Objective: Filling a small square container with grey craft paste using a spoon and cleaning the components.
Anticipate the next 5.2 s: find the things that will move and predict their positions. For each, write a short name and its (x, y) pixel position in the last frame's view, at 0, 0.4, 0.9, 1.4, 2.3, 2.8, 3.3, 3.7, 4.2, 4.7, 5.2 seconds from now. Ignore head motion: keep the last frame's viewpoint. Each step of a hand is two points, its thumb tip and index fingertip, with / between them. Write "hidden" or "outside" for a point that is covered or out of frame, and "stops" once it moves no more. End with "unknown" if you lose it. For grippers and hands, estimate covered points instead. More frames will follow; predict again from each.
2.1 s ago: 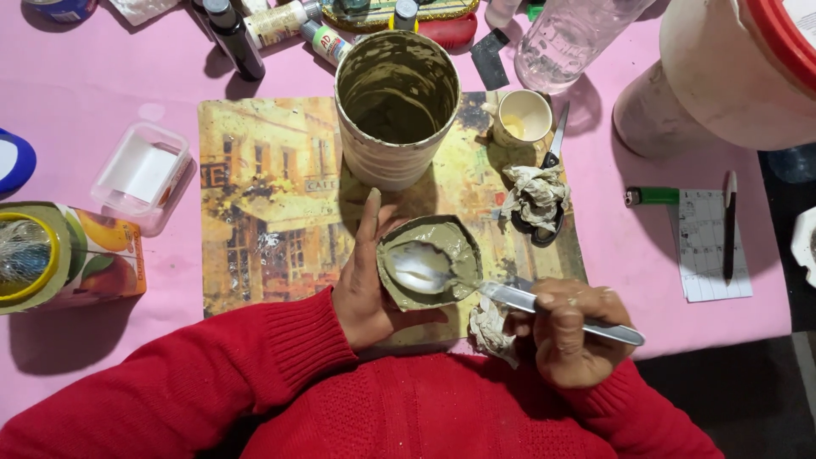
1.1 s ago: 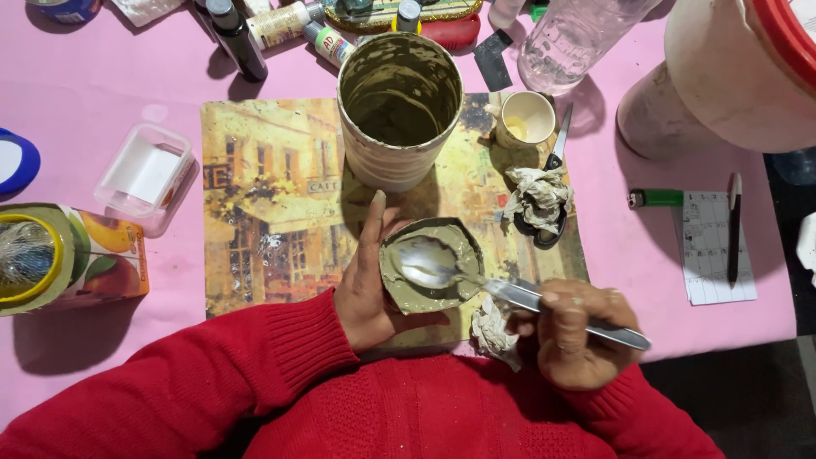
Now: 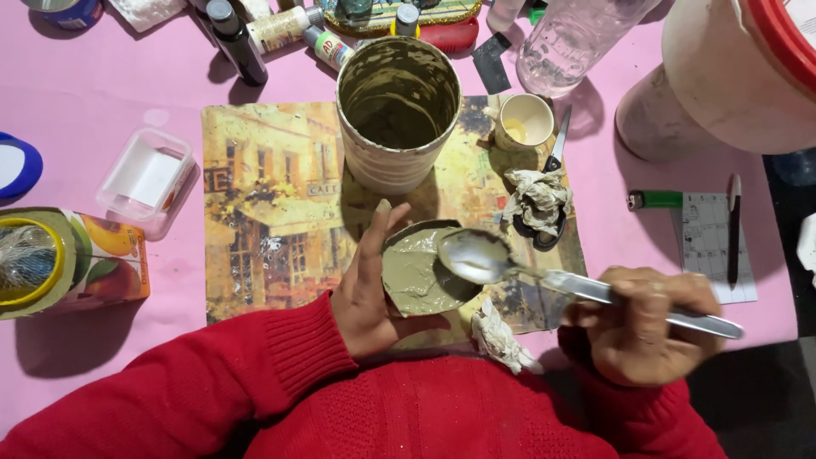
metal spoon: (574, 286) (588, 266) (592, 254) (577, 251) (432, 98) stops
left hand: (445, 332)/(380, 209) (429, 327)/(397, 200) (442, 337)/(360, 194) (415, 311)/(347, 220) (376, 238)/(405, 199) (461, 327)/(385, 188) (442, 289)/(394, 189) (459, 319)/(388, 194) (453, 326)/(383, 202) (449, 312)/(397, 196) (450, 300)/(400, 195)
right hand: (635, 295)/(635, 284) (674, 261)/(654, 267) (692, 251)/(655, 266) (679, 240)/(640, 253) (499, 234)/(466, 190) (524, 249)/(446, 211) (529, 261)/(447, 210) (521, 260)/(443, 215) (516, 259)/(439, 216) (553, 271)/(450, 207) (532, 263)/(450, 208)

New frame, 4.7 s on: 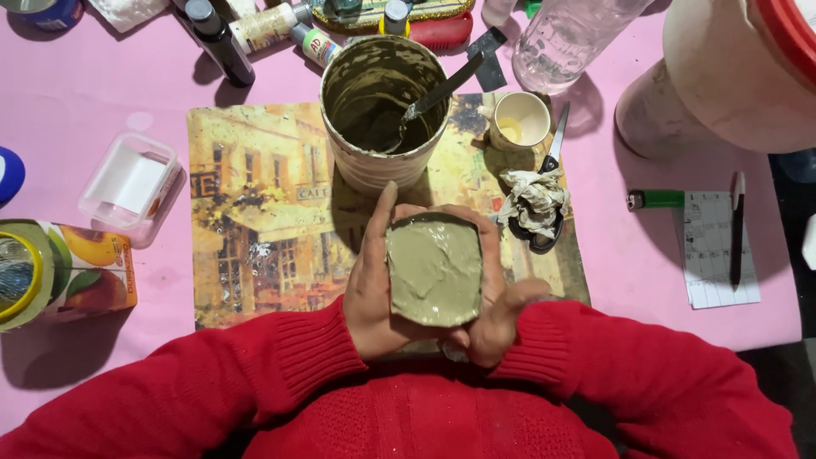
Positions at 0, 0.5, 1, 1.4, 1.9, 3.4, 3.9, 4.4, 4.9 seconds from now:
left hand: (450, 318)/(398, 195) (451, 304)/(402, 193) (456, 316)/(388, 195) (447, 376)/(429, 270) (470, 365)/(421, 282) (414, 328)/(415, 233) (405, 329)/(399, 231) (404, 306)/(390, 198) (438, 331)/(389, 197)
right hand: (561, 278)/(453, 209) (538, 268)/(453, 208) (516, 260)/(444, 214) (545, 250)/(468, 192) (540, 247)/(467, 192) (529, 267)/(439, 207) (534, 274)/(445, 210) (531, 258)/(450, 197) (524, 285)/(461, 199)

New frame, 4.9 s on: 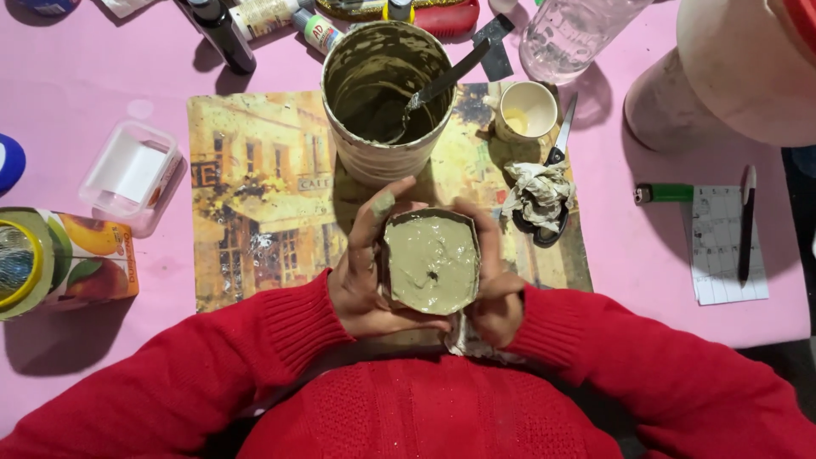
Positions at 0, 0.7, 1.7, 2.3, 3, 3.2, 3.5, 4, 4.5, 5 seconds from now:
small crumpled white tissue: (541, 186) (541, 186) (541, 186) (540, 191) (482, 375) (509, 380) (619, 234) (566, 214) (530, 200) (530, 200)
crumpled paste-stained tissue: (537, 209) (537, 209) (537, 209) (537, 215) (520, 273) (520, 273) (520, 273) (502, 257) (493, 250) (482, 438)
left hand: (441, 333)/(390, 198) (440, 342)/(376, 200) (441, 348)/(383, 205) (401, 394)/(426, 249) (463, 456)/(552, 318) (495, 451)/(577, 347) (413, 447)/(575, 324) (500, 431)/(565, 327) (123, 338)/(364, 217) (414, 344)/(529, 367)
right hand: (527, 286)/(463, 199) (566, 340)/(471, 237) (563, 360)/(439, 284) (574, 260)/(534, 235) (500, 396)/(508, 357) (509, 363)/(529, 347) (624, 272)/(627, 233) (568, 325)/(562, 281) (488, 263)/(487, 221) (468, 398)/(475, 382)

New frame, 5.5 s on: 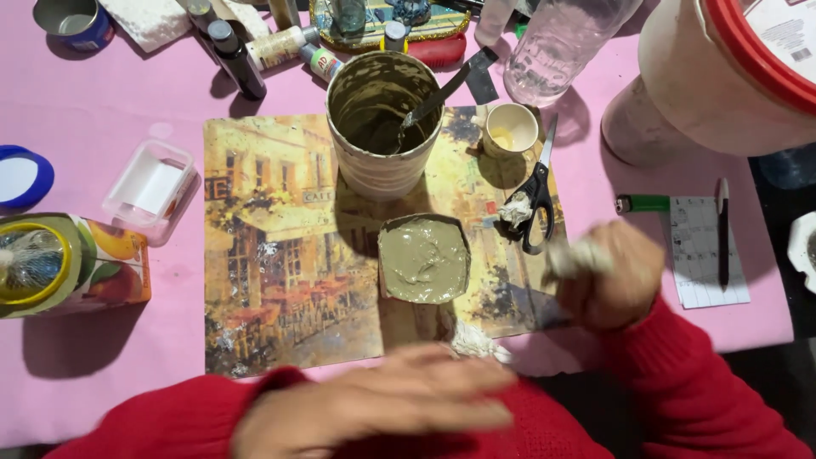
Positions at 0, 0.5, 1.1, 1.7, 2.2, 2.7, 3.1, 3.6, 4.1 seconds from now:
clear plastic tub with ham label: (150, 190) (150, 190) (190, 144) (329, 180) (381, 181) (384, 170) (375, 165) (370, 163) (422, 207)
crumpled paste-stained tissue: (576, 260) (506, 211) stops
left hand: outside/(476, 370) (215, 185)/(142, 117) (219, 179)/(142, 116) (309, 177)/(365, 163) (362, 176)/(381, 154) (366, 177)/(369, 137) (362, 174)/(362, 129) (348, 157)/(363, 134) (411, 194)/(422, 153)
right hand: (540, 288)/(537, 258) (565, 201)/(559, 166) (488, 177)/(504, 155) (493, 169)/(507, 148) (531, 121)/(521, 128) (503, 156)/(507, 131) (512, 144)/(516, 121) (520, 141)/(522, 120) (466, 350)/(434, 253)

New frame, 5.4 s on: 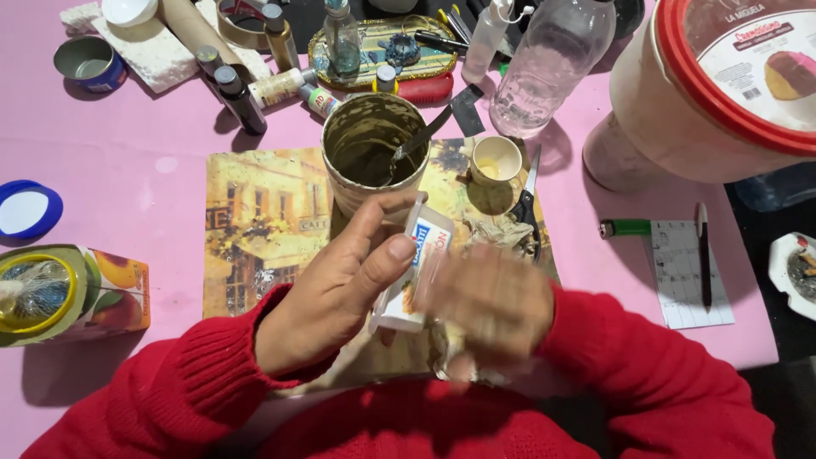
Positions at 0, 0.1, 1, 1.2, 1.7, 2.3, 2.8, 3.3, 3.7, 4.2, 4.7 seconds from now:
clear plastic tub with ham label: (416, 265) (412, 266) (381, 235) (380, 239) (383, 243) (394, 234) (430, 242) (436, 250) (446, 269) (446, 272) (465, 270)
left hand: (401, 242)/(426, 199) (391, 238)/(424, 198) (327, 194)/(397, 195) (339, 192)/(416, 215) (346, 195)/(411, 206) (348, 190)/(410, 205) (397, 200)/(425, 208) (411, 219)/(435, 200) (431, 254)/(441, 206) (447, 307)/(433, 184) (443, 328)/(458, 214)
right hand: (454, 385)/(426, 295) (451, 362)/(432, 259) (492, 372)/(458, 275) (504, 161)/(499, 157) (460, 172)/(487, 179) (467, 172)/(489, 174) (487, 355)/(450, 283) (513, 287)/(463, 210) (507, 353)/(458, 264) (510, 381)/(467, 289) (534, 259)/(475, 227)

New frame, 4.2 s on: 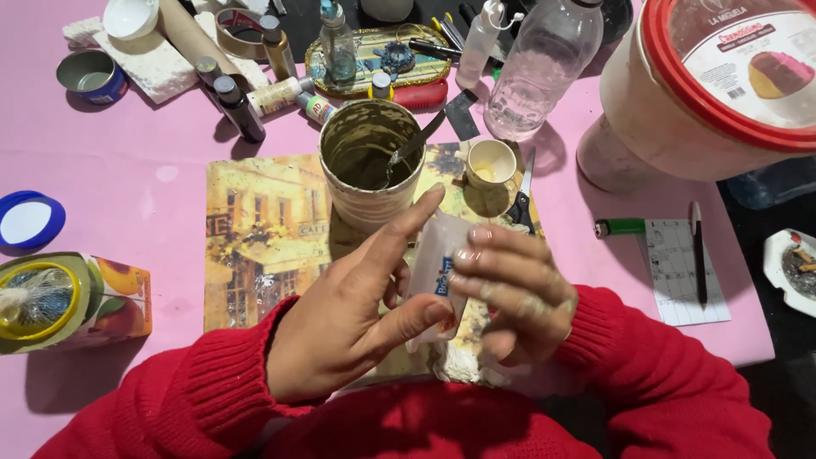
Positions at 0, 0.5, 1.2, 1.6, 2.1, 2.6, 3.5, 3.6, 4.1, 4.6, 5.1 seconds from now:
clear plastic tub with ham label: (440, 277) (459, 275) (461, 301) (459, 285) (457, 282) (463, 258) (460, 266) (472, 280) (474, 290) (457, 257) (451, 270)
left hand: (441, 311)/(427, 191) (439, 333)/(449, 220) (436, 336)/(469, 252) (433, 313)/(475, 287) (436, 325)/(454, 227) (449, 320)/(442, 204) (446, 297)/(491, 282) (453, 310)/(503, 299) (464, 342)/(466, 239) (440, 321)/(426, 195) (430, 295)/(437, 202)
right hand: (504, 384)/(461, 293) (526, 262)/(470, 232) (558, 309)/(484, 248) (516, 203)/(443, 218) (535, 328)/(471, 229) (542, 263)/(466, 206) (548, 182)/(463, 220) (543, 181)/(464, 219) (575, 259)/(477, 231) (499, 436)/(458, 319) (513, 433)/(453, 348)

